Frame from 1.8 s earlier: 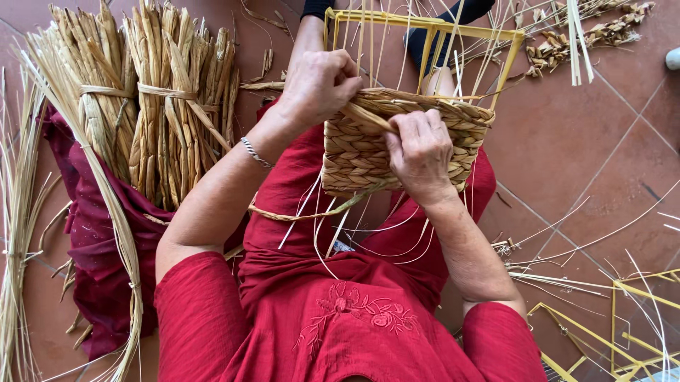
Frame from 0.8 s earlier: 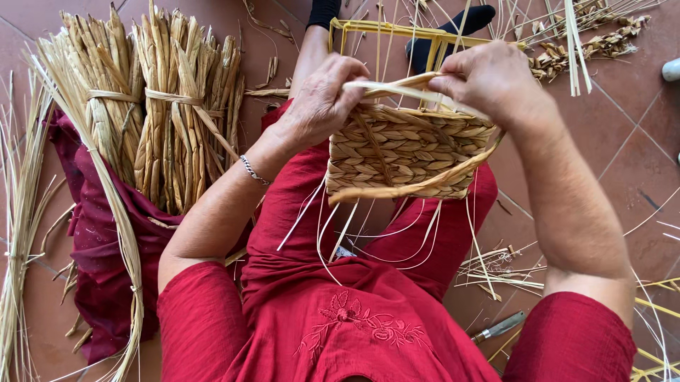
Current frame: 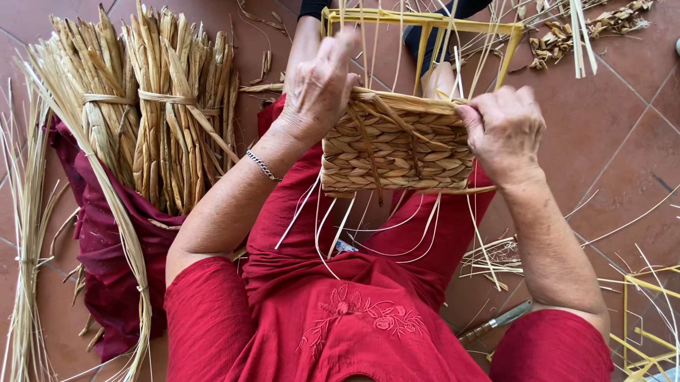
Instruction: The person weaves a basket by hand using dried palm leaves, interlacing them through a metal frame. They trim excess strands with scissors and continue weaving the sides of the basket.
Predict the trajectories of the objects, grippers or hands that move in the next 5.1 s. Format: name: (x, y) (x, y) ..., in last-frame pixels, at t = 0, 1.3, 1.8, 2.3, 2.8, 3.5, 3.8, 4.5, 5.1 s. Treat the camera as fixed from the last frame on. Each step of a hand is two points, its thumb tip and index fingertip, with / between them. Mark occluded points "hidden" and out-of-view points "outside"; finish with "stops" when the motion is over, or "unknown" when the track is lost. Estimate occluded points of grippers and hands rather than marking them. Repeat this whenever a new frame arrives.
woven basket on yellow metal frame: (404, 122) (402, 125) (397, 127) (395, 126) (397, 126) (396, 127) stops
dried palm leaf strand: (467, 117) (470, 131) (469, 140) (491, 147) (517, 66) (479, 141) (414, 103) (525, 132) (420, 119)
left hand: (349, 75)/(342, 45) (363, 92)/(363, 79) (361, 80)/(356, 72) (370, 82)/(372, 81) (377, 118)/(382, 97) (385, 101)/(374, 95) (380, 97)/(369, 96) (372, 69)/(374, 44) (372, 108)/(392, 89)
right hand: (445, 109)/(464, 105) (398, 94)/(400, 77) (385, 107)/(407, 103) (410, 121)/(415, 100) (429, 68)/(443, 73) (416, 103)/(427, 97) (406, 103)/(433, 100) (499, 150)/(523, 117) (426, 123)/(422, 109)

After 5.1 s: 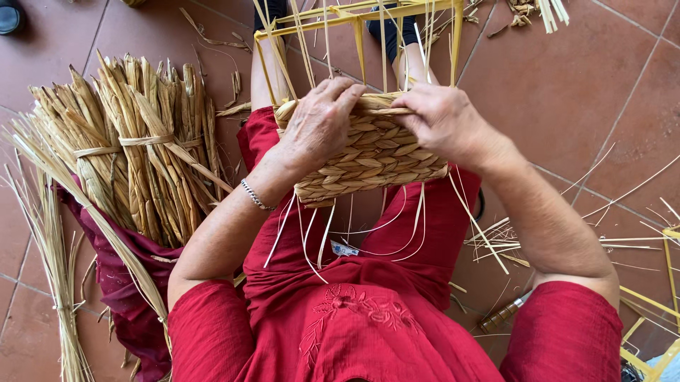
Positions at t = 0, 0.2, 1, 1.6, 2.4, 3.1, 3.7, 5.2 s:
woven basket on yellow metal frame: (369, 125) (365, 124) (363, 124) (361, 124) (362, 119) (352, 125) (353, 141) (381, 120)
left hand: (346, 107)/(361, 85) (361, 104)/(361, 87) (348, 87)/(355, 86) (313, 108)/(316, 91) (253, 115)/(255, 105) (252, 112)/(277, 111) (258, 118)/(281, 118) (178, 196)/(181, 201)
right hand: (402, 112)/(394, 100) (402, 89)/(386, 78) (365, 75)/(348, 58) (392, 86)/(379, 72) (461, 68)/(470, 59) (436, 105)/(439, 94) (430, 143)/(437, 132) (462, 131)/(473, 114)

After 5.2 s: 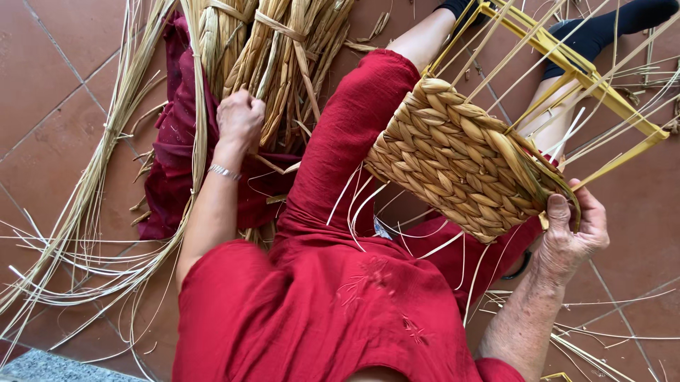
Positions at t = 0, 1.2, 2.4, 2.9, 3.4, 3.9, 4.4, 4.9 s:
woven basket on yellow metal frame: (483, 138) (456, 137) (450, 134) (452, 135) (448, 133) (458, 131) (449, 132) (438, 130)
dried palm leaf strand: (251, 80) (520, 186) (574, 233) (519, 135) (557, 212) (545, 252) (534, 289) (533, 218)
left hand: (255, 94)/(253, 100) (448, 148)/(486, 133) (462, 119)/(490, 110) (471, 130)/(507, 100) (483, 145)/(476, 129) (478, 137)/(486, 130) (488, 107)/(516, 69) (496, 99)/(502, 83)
right hand: (557, 193)/(575, 184) outside (483, 162)/(506, 153) (552, 141)/(559, 135) (549, 134)/(570, 143) (522, 154)/(540, 172) (511, 197)/(516, 206) (522, 220)/(546, 213)

